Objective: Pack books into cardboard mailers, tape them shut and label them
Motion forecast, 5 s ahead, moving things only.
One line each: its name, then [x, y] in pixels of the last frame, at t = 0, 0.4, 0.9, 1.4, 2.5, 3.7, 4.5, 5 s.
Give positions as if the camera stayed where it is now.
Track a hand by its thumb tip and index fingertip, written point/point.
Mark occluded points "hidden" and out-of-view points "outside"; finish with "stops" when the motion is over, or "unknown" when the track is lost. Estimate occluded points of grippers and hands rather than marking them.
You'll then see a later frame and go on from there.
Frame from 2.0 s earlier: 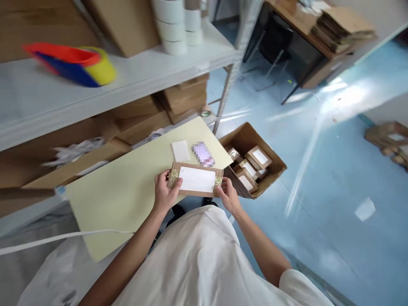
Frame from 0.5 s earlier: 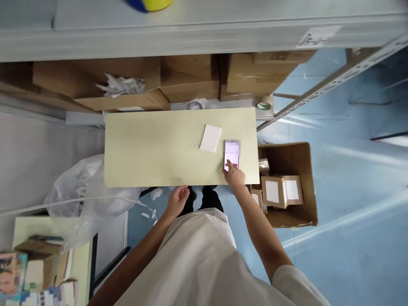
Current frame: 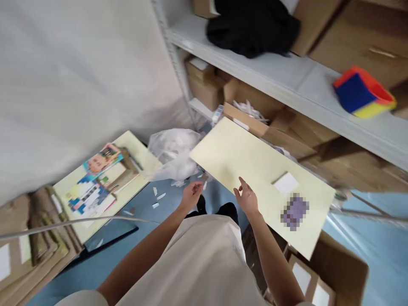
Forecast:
small pink book: [102, 159] [102, 159] [102, 159] [104, 159] [123, 170] [246, 172] [249, 155] [255, 156]
left hand: [204, 186]/[202, 185] [156, 191]/[156, 192] [118, 206]/[122, 208] [92, 169]/[89, 170] [86, 175]/[83, 178] [234, 172]/[233, 173] [234, 148]/[237, 155] [239, 157]/[239, 161]
right hand: [236, 189]/[239, 178] [198, 185]/[194, 175] [159, 178]/[155, 176] [112, 166]/[112, 157] [119, 176]/[136, 161] [271, 163]/[264, 165] [266, 145]/[265, 145] [278, 145]/[278, 148]

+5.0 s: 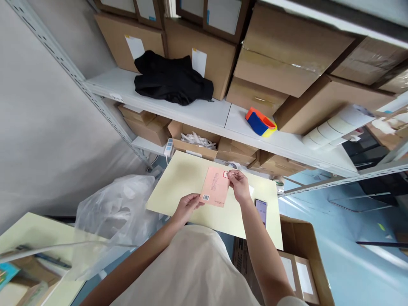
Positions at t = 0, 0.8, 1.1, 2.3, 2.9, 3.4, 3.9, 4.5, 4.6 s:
small pink book: [215, 186] [221, 196] [217, 200] [216, 194] [194, 179] [183, 166] [181, 166] stops
left hand: [202, 196]/[203, 198] [204, 203]/[204, 201] [207, 210]/[208, 209] [203, 205]/[203, 193] [182, 186]/[186, 177] [171, 172]/[176, 167] [171, 173]/[174, 167] [249, 143]/[248, 138] [261, 134]/[259, 130]
right hand: [229, 173]/[229, 173] [239, 192]/[237, 183] [235, 190]/[232, 187] [223, 204]/[225, 193] [194, 180]/[197, 178] unknown

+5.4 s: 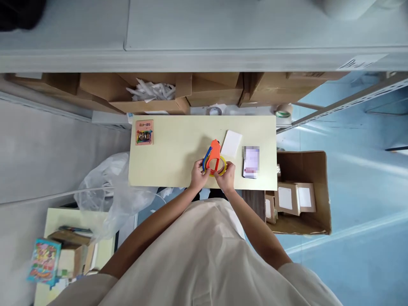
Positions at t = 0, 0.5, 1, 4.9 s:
left hand: [212, 168]/[205, 162] [213, 170]/[207, 163] [183, 185]/[182, 182] [92, 202]/[78, 206]
right hand: [215, 171]/[225, 164] [218, 169]/[225, 162] [212, 177]/[215, 174] [97, 196]/[95, 186]

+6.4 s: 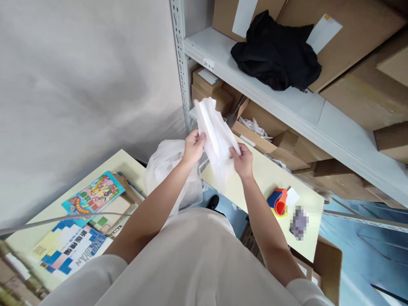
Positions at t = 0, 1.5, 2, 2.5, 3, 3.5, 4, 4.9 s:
small pink book: [233, 148] [233, 148] [233, 148] [238, 154] [251, 197] [250, 197] [255, 196] [249, 182]
white foam wrapping sheet: [215, 140] [229, 181] [226, 182] [225, 183] [225, 183] [225, 183] [229, 181] [233, 175]
left hand: [207, 134]/[207, 135] [207, 176]/[208, 175] [230, 171]/[225, 161] [234, 158]/[233, 154] [240, 202]/[243, 201] [241, 205]/[246, 196] [248, 205]/[251, 195] [248, 186]/[248, 180]
right hand: [232, 148]/[231, 148] [251, 197]/[257, 184] [242, 175]/[245, 169] [242, 160]/[241, 158] [254, 210]/[254, 205] [256, 209]/[263, 207] [260, 203]/[260, 205] [251, 187]/[245, 185]

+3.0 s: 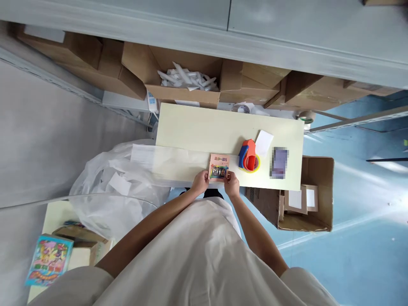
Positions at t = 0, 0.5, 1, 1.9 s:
small pink book: [219, 167] [219, 167] [222, 164] [204, 157]
white foam wrapping sheet: [188, 165] [188, 165] [190, 162] [188, 157]
left hand: [208, 179]/[211, 176] [210, 182]/[213, 169] [216, 179]/[217, 165] [197, 167]/[199, 158]
right hand: [226, 178]/[225, 173] [227, 176]/[237, 169] [229, 170]/[230, 171] [207, 163]/[203, 161]

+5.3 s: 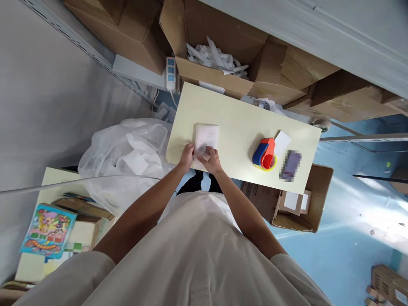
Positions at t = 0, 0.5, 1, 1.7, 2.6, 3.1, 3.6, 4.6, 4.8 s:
white foam wrapping sheet: [207, 142] [202, 134] [195, 103] [196, 104] [196, 104] [196, 104] hidden hidden hidden
right hand: [200, 156]/[207, 146] [205, 147]/[206, 144] [199, 121]/[205, 113] [208, 175]/[208, 171] [137, 266]/[137, 257] outside outside outside outside

